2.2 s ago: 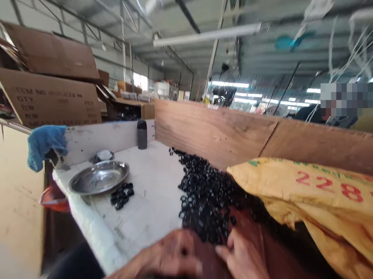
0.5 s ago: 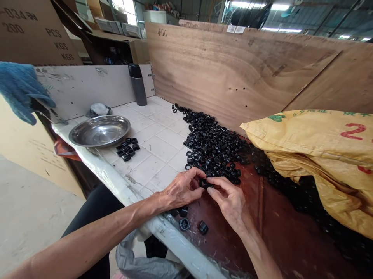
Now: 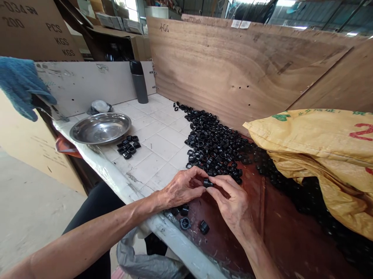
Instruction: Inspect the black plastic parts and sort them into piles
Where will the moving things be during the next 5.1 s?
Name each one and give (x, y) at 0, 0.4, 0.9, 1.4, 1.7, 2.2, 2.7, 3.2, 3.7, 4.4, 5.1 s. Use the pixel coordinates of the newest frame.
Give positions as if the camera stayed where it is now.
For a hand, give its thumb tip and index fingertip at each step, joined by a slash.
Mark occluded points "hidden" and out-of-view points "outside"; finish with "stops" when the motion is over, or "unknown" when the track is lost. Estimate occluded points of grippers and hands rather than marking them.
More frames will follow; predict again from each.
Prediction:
black plastic cap: (207, 183) (208, 186) (207, 184) (207, 184) (208, 184) (202, 223) stops
black plastic cap: hidden hidden hidden hidden hidden hidden (202, 180) (208, 183) (207, 182) (210, 185) (208, 181)
left hand: (205, 189)/(207, 179) (206, 191)/(209, 182) (206, 190)/(208, 182) (205, 188)/(208, 181) (206, 190)/(208, 182) (207, 195)/(198, 193) (199, 184)/(202, 185) (205, 189)/(209, 179) (208, 188)/(209, 178) (208, 191)/(212, 183) (206, 187)/(209, 179)
right hand: (212, 185)/(208, 179) (211, 185)/(211, 181) (212, 186)/(214, 198) (209, 189)/(212, 194) (209, 187)/(209, 186) (218, 187)/(219, 186) (212, 188)/(211, 188) (210, 185)/(212, 178) (211, 184)/(212, 178) (216, 182)/(213, 186) (211, 186)/(216, 200)

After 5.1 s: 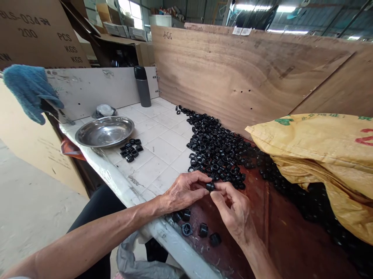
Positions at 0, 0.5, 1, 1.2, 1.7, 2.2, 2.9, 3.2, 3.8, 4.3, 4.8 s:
black plastic cap: (215, 239) (215, 239) (215, 239) (215, 239) (215, 239) (215, 239) (215, 239) (215, 239) (165, 197) (163, 192) (161, 185)
black plastic cap: (210, 186) (212, 187) (212, 189) (213, 193) (211, 187) (212, 193) (212, 190) (207, 206) hidden hidden hidden
left hand: (208, 192)/(211, 183) (210, 193)/(212, 185) (208, 194)/(214, 186) (207, 196)/(217, 191) (209, 194)/(210, 184) (207, 197)/(214, 191) (208, 196)/(211, 188) (203, 210)/(218, 204) (170, 181)/(171, 185) (197, 181)/(198, 180) (192, 180)/(199, 178)
right hand: (213, 191)/(218, 205) (213, 190)/(214, 188) (215, 186)/(215, 190) (216, 188)/(217, 190) (213, 192)/(214, 185) (214, 190)/(215, 196) (212, 191)/(214, 191) (220, 185)/(221, 191) (222, 191)/(223, 188) (217, 192)/(217, 190) (212, 192)/(212, 189)

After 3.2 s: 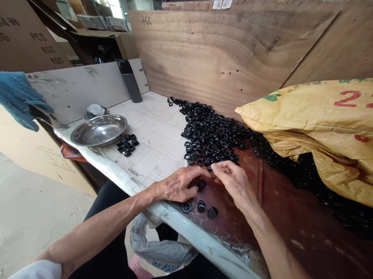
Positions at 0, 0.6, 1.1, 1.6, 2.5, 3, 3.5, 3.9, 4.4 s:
black plastic cap: (212, 212) (163, 182) (159, 177) (156, 171) stops
left hand: (198, 188)/(211, 181) (166, 168)/(168, 171) (192, 165)/(194, 164) (188, 165)/(195, 163) (203, 169)/(203, 165) stops
right hand: (212, 164)/(214, 171) (216, 171)/(217, 169) (212, 172)/(212, 171) (206, 173)/(207, 170) (205, 170)/(206, 166) (207, 169)/(205, 169) (206, 169)/(209, 161) (208, 169)/(208, 162) (206, 171)/(206, 169)

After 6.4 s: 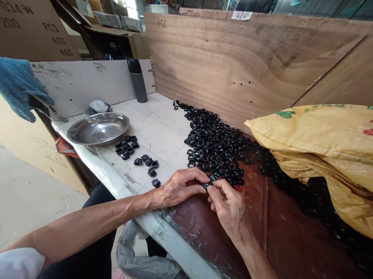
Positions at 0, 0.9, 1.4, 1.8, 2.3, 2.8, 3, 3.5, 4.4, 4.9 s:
black plastic cap: (207, 184) (205, 180) (206, 180) (204, 195) (202, 228) stops
left hand: (207, 190)/(209, 185) (207, 186)/(206, 180) (207, 186)/(206, 181) (203, 200)/(206, 194) (206, 187)/(209, 180) (202, 186)/(205, 186) (201, 190)/(205, 183) (203, 190)/(207, 181) (210, 185)/(208, 178) (208, 187)/(208, 181)
right hand: (210, 187)/(210, 192) (210, 188)/(212, 200) (210, 188)/(209, 191) (205, 194)/(207, 196) (228, 185)/(230, 178) (221, 186)/(225, 180) (221, 187)/(219, 183) (218, 182)/(216, 180) (212, 186)/(213, 182) (211, 188)/(210, 188)

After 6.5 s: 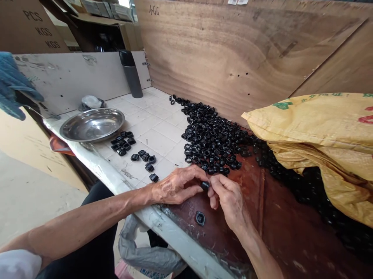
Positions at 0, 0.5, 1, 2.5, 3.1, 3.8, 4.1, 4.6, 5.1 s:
black plastic cap: (205, 186) (173, 214) stops
black plastic cap: hidden hidden (205, 186) (203, 175) (193, 223) stops
small black plastic part: hidden hidden hidden hidden hidden (208, 180) (209, 189) (219, 198) (293, 258)
left hand: (200, 190)/(208, 183) (208, 192)/(215, 186) (203, 191)/(207, 184) (205, 179)/(200, 177) (206, 187)/(195, 185) (202, 171)/(203, 166) (202, 173)/(205, 169) (202, 176)/(204, 174) (202, 178)/(205, 173)
right hand: (209, 178)/(210, 189) (221, 181)/(220, 173) (223, 178)/(223, 175) (208, 181)/(205, 177) (218, 177)/(220, 175) (220, 182)/(218, 180) (209, 192)/(205, 181) (217, 180)/(217, 179) (220, 181)/(221, 179)

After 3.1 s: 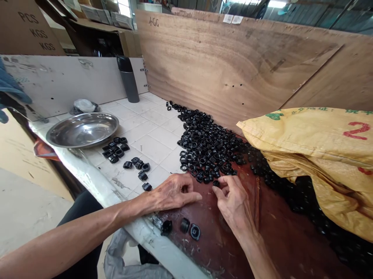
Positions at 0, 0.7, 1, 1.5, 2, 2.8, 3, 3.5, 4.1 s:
small black plastic part: hidden (203, 190) (204, 200) (215, 211) outside outside outside hidden hidden
black plastic cap: hidden (199, 178) (200, 178) (198, 180) (198, 183) (207, 183) (208, 181) (209, 181) (206, 174)
left hand: (201, 198)/(190, 196) (198, 180)/(199, 175) (198, 182)/(201, 178) (198, 185)/(200, 183) (198, 188)/(201, 182) (211, 190)/(209, 180) (210, 186)/(209, 178) (209, 185)/(211, 178) (206, 178)/(207, 168)
right hand: (214, 187)/(216, 185) (216, 192)/(213, 189) (204, 202)/(200, 191) (213, 190)/(213, 189) (216, 191)/(217, 188) (211, 186)/(214, 183) (213, 185)/(214, 179) (217, 186)/(212, 181) (217, 184)/(217, 179)

